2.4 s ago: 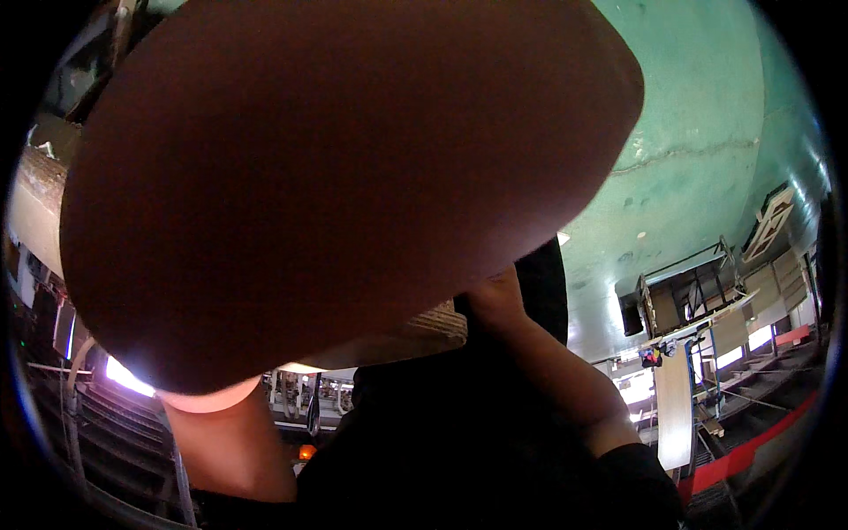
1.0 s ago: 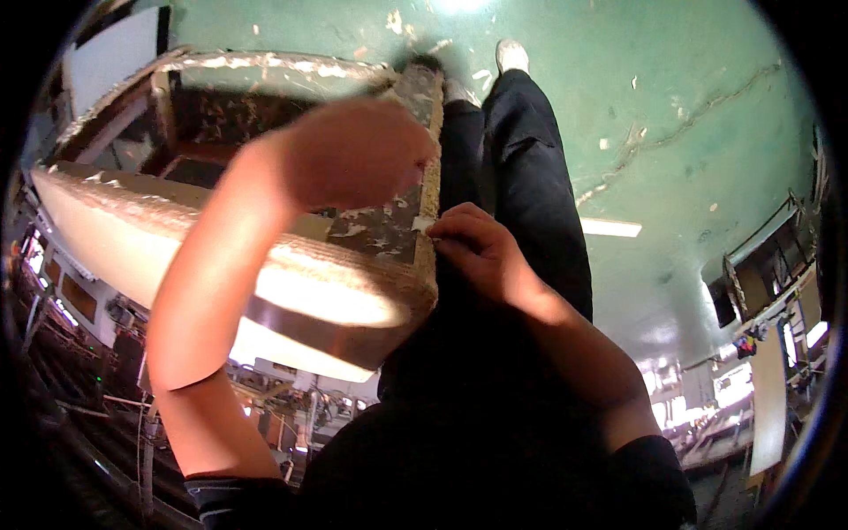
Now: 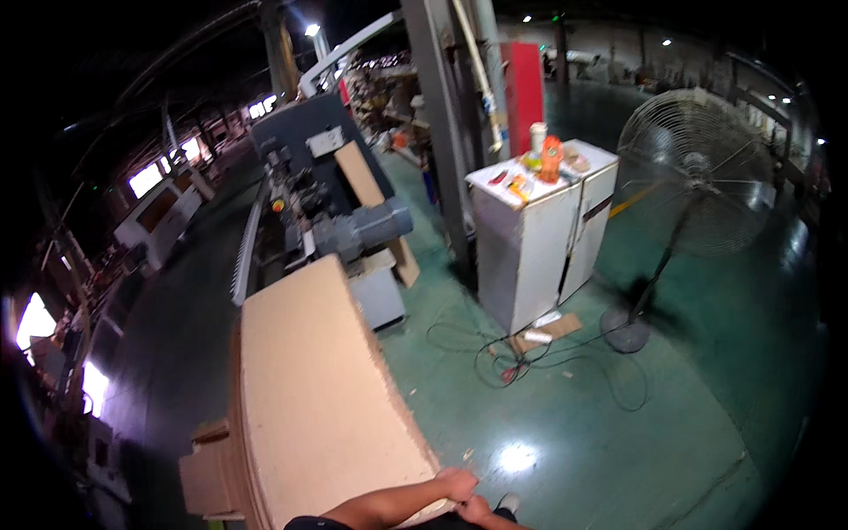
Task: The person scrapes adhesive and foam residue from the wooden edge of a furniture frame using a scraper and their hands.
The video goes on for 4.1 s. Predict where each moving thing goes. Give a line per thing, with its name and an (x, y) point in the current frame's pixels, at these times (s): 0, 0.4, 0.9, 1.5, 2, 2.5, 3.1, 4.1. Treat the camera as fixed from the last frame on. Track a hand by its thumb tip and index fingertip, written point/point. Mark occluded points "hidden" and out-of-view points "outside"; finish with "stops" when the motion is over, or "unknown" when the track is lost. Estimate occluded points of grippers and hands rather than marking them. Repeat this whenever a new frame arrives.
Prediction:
right hand: (451, 505)/(455, 501) (461, 466)/(463, 463) (473, 445)/(473, 443) (491, 435)/(491, 433) (495, 437)/(495, 435) (489, 440)/(487, 439) (468, 459)/(465, 458) (485, 494)/(485, 498)

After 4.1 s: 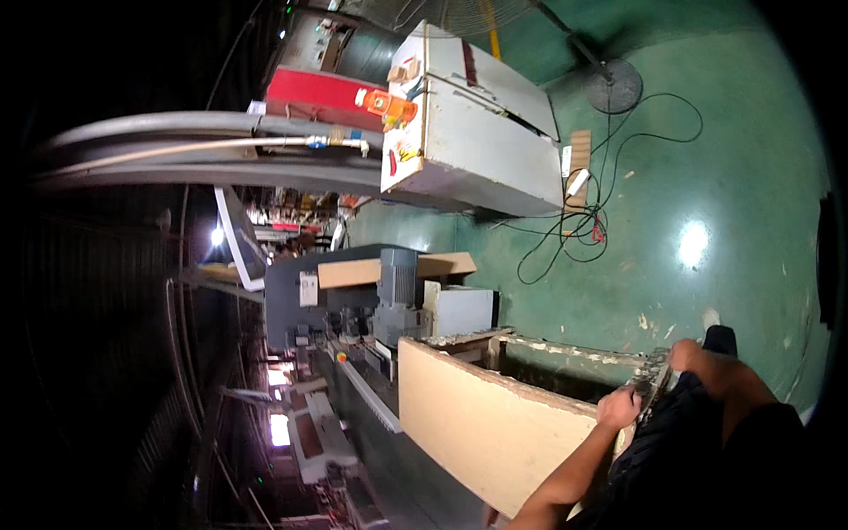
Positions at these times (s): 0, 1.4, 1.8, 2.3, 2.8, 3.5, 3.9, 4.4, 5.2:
small metal scraper: hidden (610, 354) (623, 373) (636, 394) (641, 384) hidden hidden hidden (643, 386)
left hand: (635, 395)/(630, 393) (610, 354)/(610, 358) (630, 426)/(631, 422) (639, 392)/(638, 400) (647, 379)/(638, 389) (647, 381)/(641, 386) (644, 379)/(639, 385) (643, 381)/(637, 388) (643, 390)/(642, 395)
right hand: (671, 360)/(677, 360) (649, 368)/(645, 366) (644, 391)/(633, 392) (656, 378)/(651, 380) (649, 382)/(647, 385) (658, 370)/(659, 373) (665, 362)/(667, 365) (665, 362)/(667, 365) (651, 381)/(645, 384)

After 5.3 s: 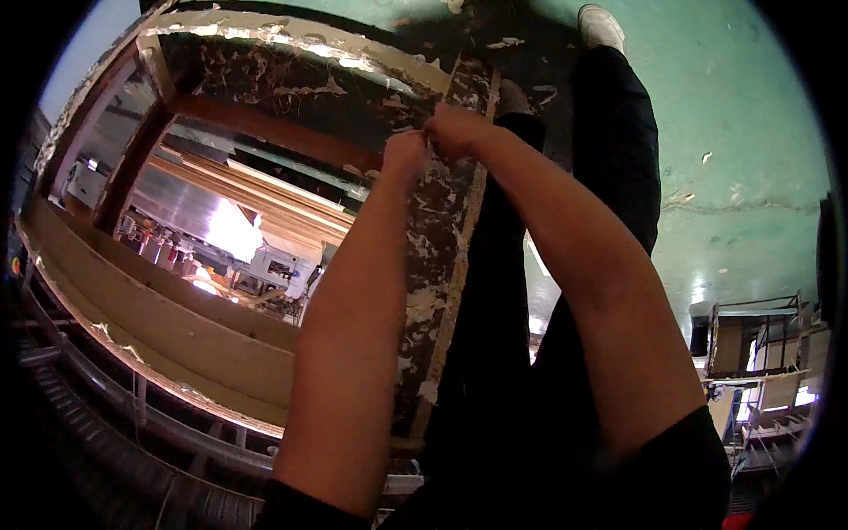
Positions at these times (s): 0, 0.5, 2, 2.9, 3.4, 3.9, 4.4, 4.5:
left hand: (425, 133)/(428, 141) (420, 133)/(431, 131) (429, 142)/(438, 137) (417, 142)/(428, 137) (417, 134)/(438, 136) (424, 123)/(428, 123) (392, 112)/(428, 112) (381, 116)/(422, 115)
right hand: (446, 145)/(433, 137) (434, 136)/(442, 131) (431, 135)/(450, 133) (424, 151)/(449, 145) (424, 147)/(447, 138) (438, 148)/(447, 138) (421, 149)/(429, 134) (417, 159)/(423, 143)

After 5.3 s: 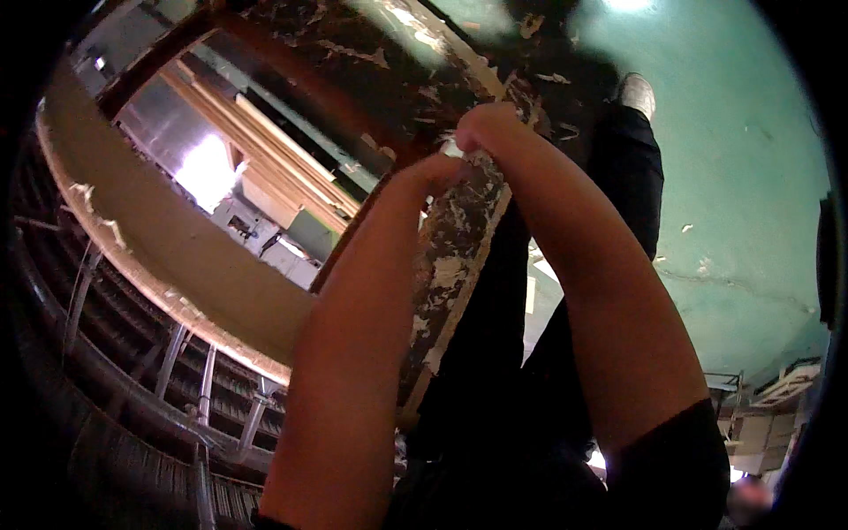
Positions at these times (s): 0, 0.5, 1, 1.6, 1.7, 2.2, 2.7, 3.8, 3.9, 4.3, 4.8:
left hand: (467, 176)/(456, 180) (485, 195)/(451, 179) (482, 191)/(454, 177) (473, 182)/(456, 176) (472, 182)/(456, 175) (490, 185)/(463, 172) (486, 180)/(460, 169) (472, 181)/(458, 174) (478, 183)/(457, 173) (490, 187)/(456, 172) (473, 182)/(456, 172)
right hand: (475, 146)/(477, 138) (474, 140)/(486, 140) (481, 138)/(492, 140) (484, 147)/(493, 148) (484, 145)/(492, 146) (471, 149)/(479, 142) (475, 150)/(484, 140) (476, 115)/(484, 120) (481, 104)/(482, 117) (478, 98)/(474, 105) (493, 101)/(489, 99)

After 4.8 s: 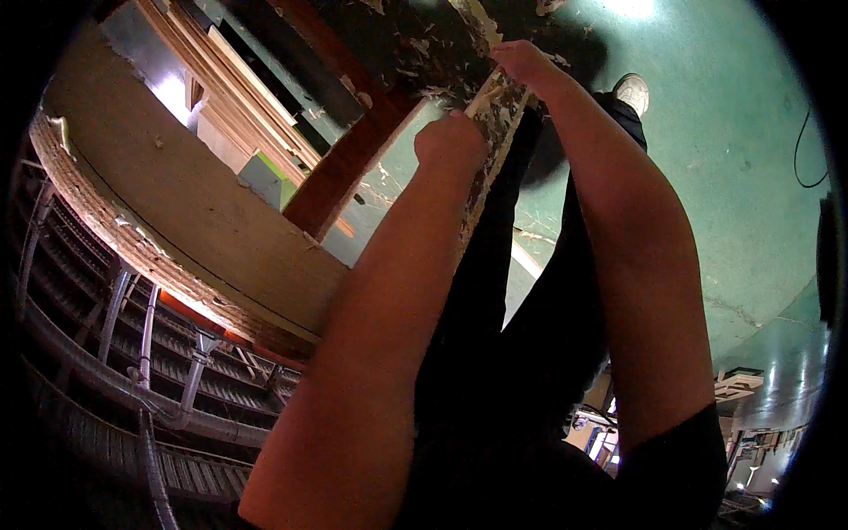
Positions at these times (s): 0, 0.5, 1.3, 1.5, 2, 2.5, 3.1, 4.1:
small metal scraper: (470, 111) (470, 113) (457, 110) (457, 110) (458, 111) (457, 113) hidden (542, 122)
left hand: (473, 139)/(453, 126) (487, 145)/(454, 127) (476, 143)/(453, 123) (476, 145)/(452, 125) (463, 134)/(448, 129) (473, 135)/(445, 128) (481, 131)/(456, 117) (538, 130)/(534, 114)
right hand: (496, 66)/(493, 63) (471, 97)/(483, 91) (470, 108)/(474, 101) (467, 107)/(472, 100) (475, 107)/(478, 104) (469, 100)/(476, 102) (572, 99)/(576, 107) (585, 177)/(600, 155)

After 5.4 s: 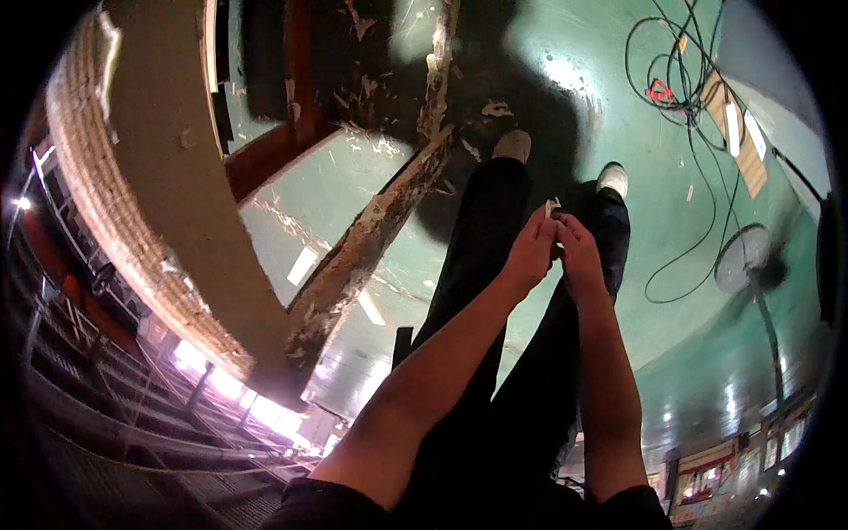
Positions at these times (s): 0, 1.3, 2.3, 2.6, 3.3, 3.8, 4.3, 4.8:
small metal scraper: (551, 215) (505, 125) hidden hidden (510, 149) (456, 123) (413, 106) (430, 107)
strip of dried adhesive foam: (553, 207) (514, 99) (474, 136) (483, 119) (492, 115) stops
left hand: (549, 218)/(556, 209) (514, 143)/(506, 132) (483, 209)/(482, 201) (486, 208)/(482, 194) (516, 169)/(512, 148) (438, 111)/(418, 111) (431, 106)/(409, 109) (430, 126)/(420, 117)
right hand: (557, 222)/(546, 217) (482, 94)/(489, 95) (431, 140)/(440, 134) (439, 123)/(451, 114) (451, 121)/(440, 111) (416, 93)/(413, 88) (422, 105)/(417, 104) (438, 102)/(429, 107)

